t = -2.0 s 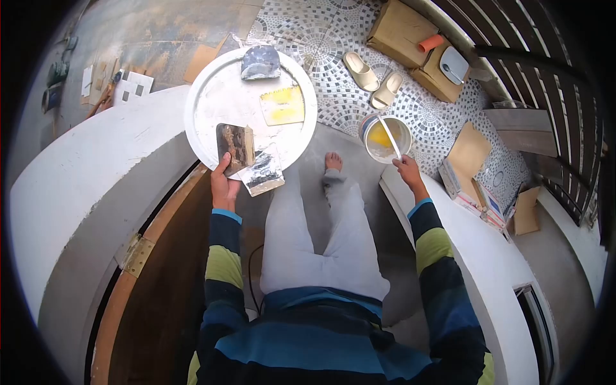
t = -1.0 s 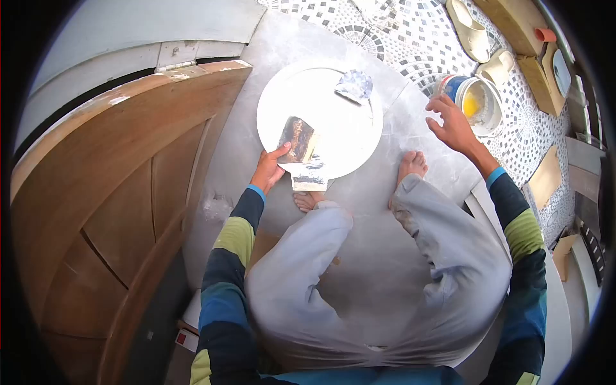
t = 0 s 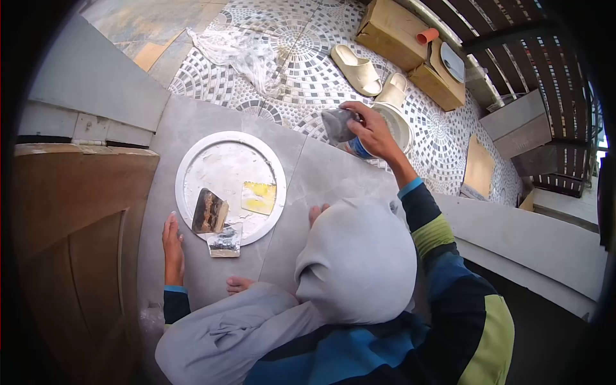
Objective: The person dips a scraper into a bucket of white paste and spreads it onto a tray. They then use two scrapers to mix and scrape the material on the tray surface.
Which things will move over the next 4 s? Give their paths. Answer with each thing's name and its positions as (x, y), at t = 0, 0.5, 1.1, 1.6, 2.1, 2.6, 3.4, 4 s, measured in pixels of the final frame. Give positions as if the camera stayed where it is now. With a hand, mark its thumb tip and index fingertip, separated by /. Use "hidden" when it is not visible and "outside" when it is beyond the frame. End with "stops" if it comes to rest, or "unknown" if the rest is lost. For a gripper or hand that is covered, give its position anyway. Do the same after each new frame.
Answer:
left hand: (172, 217)/(173, 214) (122, 304)/(113, 272) (165, 362)/(148, 342) outside/(227, 383) outside outside outside outside
right hand: (350, 121)/(344, 104) (365, 141)/(360, 128) (360, 139)/(361, 136) (359, 145)/(360, 140) (365, 148)/(367, 145) (373, 128)/(376, 129) (366, 144)/(370, 141) (372, 143)/(376, 142)

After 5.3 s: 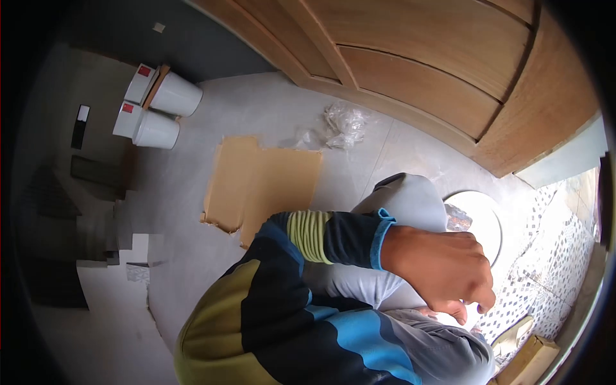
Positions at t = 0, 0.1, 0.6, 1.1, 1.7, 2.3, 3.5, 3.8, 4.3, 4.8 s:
left hand: (453, 322)/(466, 304) (456, 314)/(474, 301) (440, 294)/(456, 282) (444, 269)/(458, 264) (432, 308)/(429, 313) (426, 300)/(419, 308) (452, 252)/(466, 249) (460, 265)/(473, 254) (464, 278)/(478, 270) (465, 279)/(481, 268)
right hand: (480, 329)/(482, 325) (470, 341)/(473, 338) (472, 349)/(464, 351) (472, 346)/(465, 348) (470, 346)/(470, 346) (462, 342)/(462, 342) (470, 347)/(467, 348) (459, 352)/(466, 350) (461, 345)/(473, 342) (463, 340)/(463, 340)

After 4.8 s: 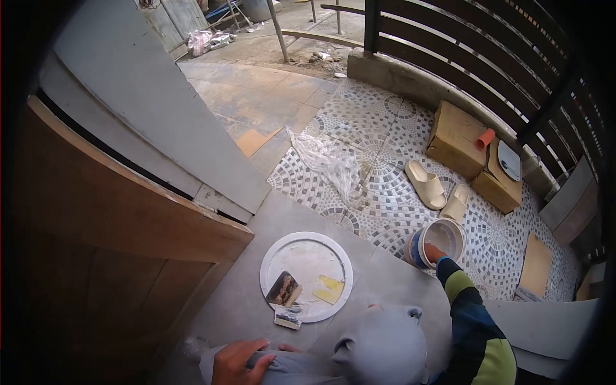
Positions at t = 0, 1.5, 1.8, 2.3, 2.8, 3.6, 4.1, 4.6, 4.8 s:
dark gray sandpaper piece: hidden (449, 235) (444, 254) (447, 258) (453, 256) (432, 302) hidden hidden hidden
left hand: (272, 356)/(265, 342) (274, 358)/(266, 346) (267, 360)/(262, 349) (265, 359)/(261, 348) (264, 360)/(256, 348) (266, 310)/(256, 305) (280, 319)/(283, 320) (280, 318)/(285, 317) (274, 315)/(280, 314)
right hand: (418, 253)/(419, 252) (449, 238)/(457, 219) (443, 256)/(452, 239) (453, 266)/(450, 258) (454, 262)/(461, 250) (396, 301)/(404, 294) (327, 297)/(324, 289) (288, 286)/(280, 283) (288, 288)/(281, 285)

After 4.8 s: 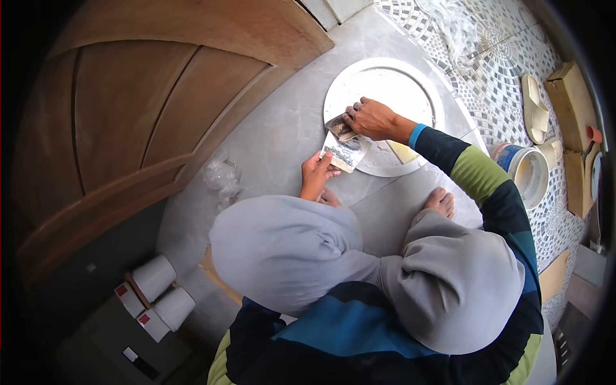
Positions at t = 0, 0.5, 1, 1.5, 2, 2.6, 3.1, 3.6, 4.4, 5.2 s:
dark rusty scraper with wooden grip: (340, 127) (352, 132) (346, 129) (346, 134) (352, 133) (353, 123) (355, 131) (387, 122) (399, 151) (390, 111)
white-stained metal scraper: (345, 150) (350, 121) (363, 119) (359, 119) (358, 118) (333, 114) (338, 117) (356, 130) (377, 117) (354, 122)
left hand: (329, 149)/(336, 151) (356, 135)/(360, 131) (358, 143)/(355, 137) (356, 138)/(357, 137) (352, 139)/(355, 134) (341, 123)/(348, 127) (343, 127)/(346, 131) (338, 120)/(346, 128) (356, 113)/(362, 111) (338, 114)/(345, 121)
right hand: (360, 121)/(352, 114) (372, 145)/(374, 137) (358, 144)/(363, 142) (359, 144)/(363, 142) (363, 146)/(369, 145) (366, 136)/(371, 131) (373, 144)/(375, 138) (391, 115)/(394, 107) (399, 123)/(399, 130) (406, 132)/(397, 114)

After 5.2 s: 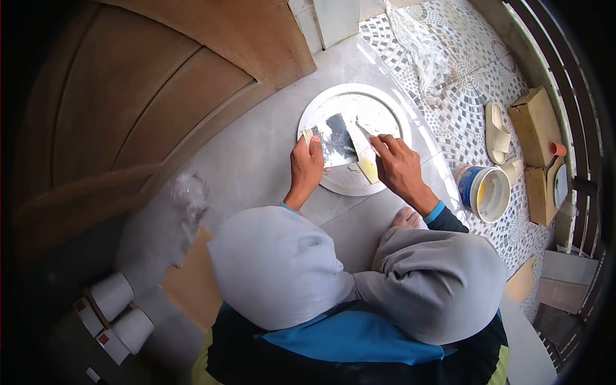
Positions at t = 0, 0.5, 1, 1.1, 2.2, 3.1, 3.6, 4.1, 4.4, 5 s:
dark rusty scraper with wooden grip: (366, 133) (365, 156) (364, 159) (365, 158) (351, 145) (356, 138) (348, 152) (360, 136) (334, 139) (345, 133)
white-stained metal scraper: (331, 141) (335, 156) (335, 160) (339, 161) (333, 147) (331, 132) (333, 125) (331, 124) (324, 114) (319, 121)
left hand: (317, 133)/(322, 141) (328, 141)/(337, 138) (320, 129)/(352, 127) (322, 131)/(354, 129) (326, 116)/(353, 117) (309, 105)/(343, 105) (309, 104)/(344, 105) (301, 103)/(336, 101) (312, 104)/(329, 97) (308, 112)/(312, 107)
right hand: (380, 152)/(373, 136) (368, 148)/(371, 141) (366, 150)/(373, 145) (366, 149)/(371, 143) (357, 138)/(362, 128) (358, 131)/(359, 123) (352, 146)/(357, 135) (362, 132)/(368, 127) (347, 164)/(343, 140) (354, 155)/(356, 145)

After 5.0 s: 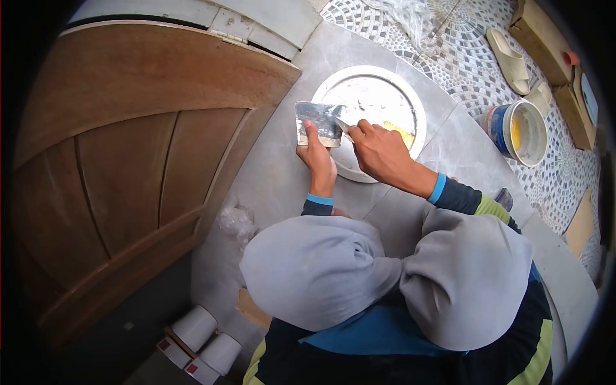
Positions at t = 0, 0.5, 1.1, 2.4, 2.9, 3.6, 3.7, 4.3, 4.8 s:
dark rusty scraper with wooden grip: (344, 127) (338, 128) (339, 119) (335, 150) (335, 144) (330, 133) (335, 129) (335, 142) (375, 114)
white-stained metal scraper: (319, 123) (324, 124) (323, 128) (333, 144) (330, 152) (330, 153) (333, 149) (337, 130) (355, 135)
left hand: (303, 120)/(308, 112) (338, 129)/(336, 120) (342, 134)/(338, 129) (334, 156)/(342, 149) (333, 160)/(342, 151) (342, 150)/(332, 141) (342, 154)/(335, 142) (335, 143)/(336, 142) (340, 157)/(354, 138)
right hand: (361, 144)/(359, 134) (355, 144)/(356, 136) (349, 142)/(354, 133) (345, 157)/(348, 151) (349, 160)/(352, 154) (344, 140)/(344, 132) (353, 140)/(351, 129) (354, 151)/(351, 141) (373, 125)/(370, 118)

